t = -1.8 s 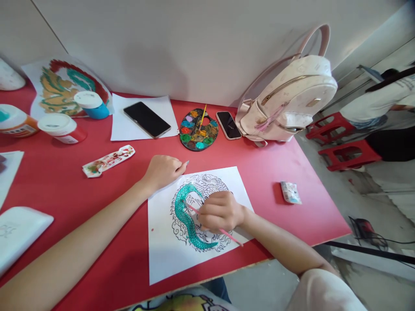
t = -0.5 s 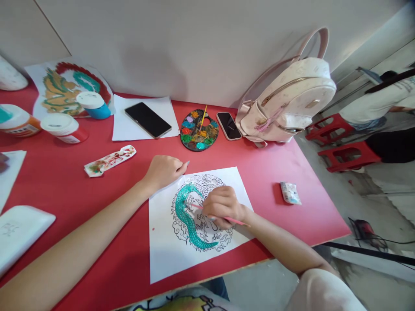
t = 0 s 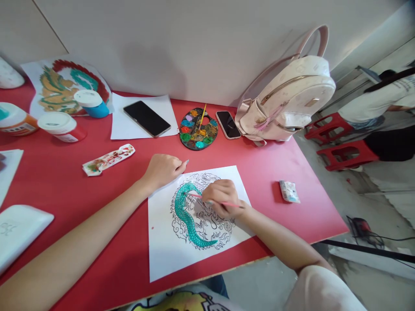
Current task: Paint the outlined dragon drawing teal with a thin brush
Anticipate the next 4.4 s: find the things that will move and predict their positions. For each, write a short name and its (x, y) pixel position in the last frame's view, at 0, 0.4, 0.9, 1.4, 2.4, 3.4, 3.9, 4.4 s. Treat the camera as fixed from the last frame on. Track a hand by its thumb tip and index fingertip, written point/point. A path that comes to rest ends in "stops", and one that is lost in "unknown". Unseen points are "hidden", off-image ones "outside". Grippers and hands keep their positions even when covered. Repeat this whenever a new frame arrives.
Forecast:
thin pink paintbrush: (217, 200) (218, 203) (211, 206) (217, 201) (221, 158) stops
right hand: (206, 202)/(199, 206) (206, 207)/(200, 208) (202, 208)/(198, 209) (205, 201)/(200, 204) (222, 157)/(210, 154) stops

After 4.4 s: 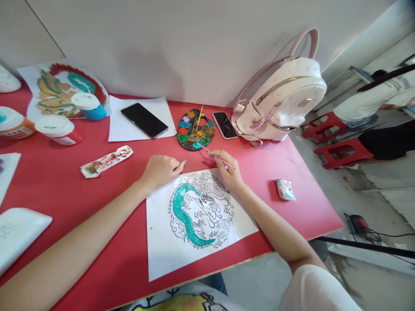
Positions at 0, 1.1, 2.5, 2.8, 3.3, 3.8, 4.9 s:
thin pink paintbrush: (218, 158) (222, 186) (213, 199) (213, 193) (208, 206) (210, 201) (214, 196)
right hand: (216, 156)/(206, 156) (219, 183)/(209, 193) (205, 202)/(198, 207) (205, 195)/(200, 201) (199, 209)/(195, 210) (201, 202)/(195, 205) (204, 197)/(194, 201)

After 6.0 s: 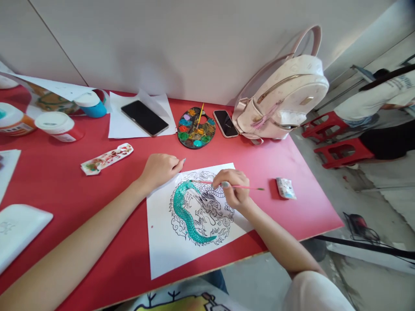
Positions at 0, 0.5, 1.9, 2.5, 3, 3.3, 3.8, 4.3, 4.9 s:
thin pink paintbrush: (226, 185) (231, 203) (228, 216) (225, 222) (225, 223) (223, 217) (228, 222) (227, 213) (227, 215)
sheet with outlined dragon drawing, partly teal: (199, 210) hidden (208, 215) stops
right hand: (223, 182)/(213, 192) (238, 200)/(223, 205) (232, 213)/(212, 221) (231, 214)/(211, 226) (233, 214)/(212, 228) (231, 214)/(210, 222) (234, 211)/(214, 222) stops

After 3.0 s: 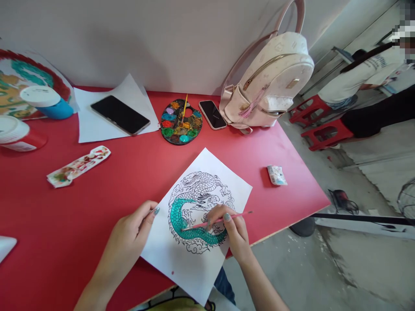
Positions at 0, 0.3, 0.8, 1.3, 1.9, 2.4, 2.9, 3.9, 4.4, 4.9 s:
thin pink paintbrush: (217, 220) (215, 214) (220, 219) (219, 209) (219, 212) (221, 215) (219, 208) (214, 218) stops
right hand: (225, 211)/(205, 226) (222, 211)/(202, 221) (226, 208)/(206, 221) (224, 207)/(205, 215) (225, 206)/(206, 218) (229, 206)/(208, 218) (226, 205)/(206, 213) (220, 213)/(200, 219) (218, 219)/(199, 223) (219, 222)/(201, 229)

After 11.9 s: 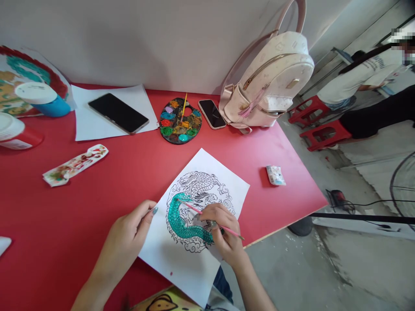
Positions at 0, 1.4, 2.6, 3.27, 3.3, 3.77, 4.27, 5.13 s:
thin pink paintbrush: (211, 219) (212, 218) (238, 209) (259, 224) (259, 224) (226, 157) (210, 138) (214, 137)
sheet with outlined dragon drawing, partly teal: (196, 213) (196, 213) (193, 211) (177, 202) (177, 203) stops
left hand: (153, 211)/(153, 218) (153, 210)/(153, 218) (146, 208)/(155, 204) (136, 161)/(150, 159) (136, 161)/(151, 157) (251, 309)/(246, 308) (275, 278)/(272, 277) (207, 128)/(204, 147)
right hand: (214, 220)/(197, 225) (215, 219)/(200, 224) (244, 212)/(229, 213) (262, 221)/(245, 220) (262, 221)/(245, 219) (218, 153)/(211, 158) (210, 129)/(202, 144) (209, 127)/(198, 144)

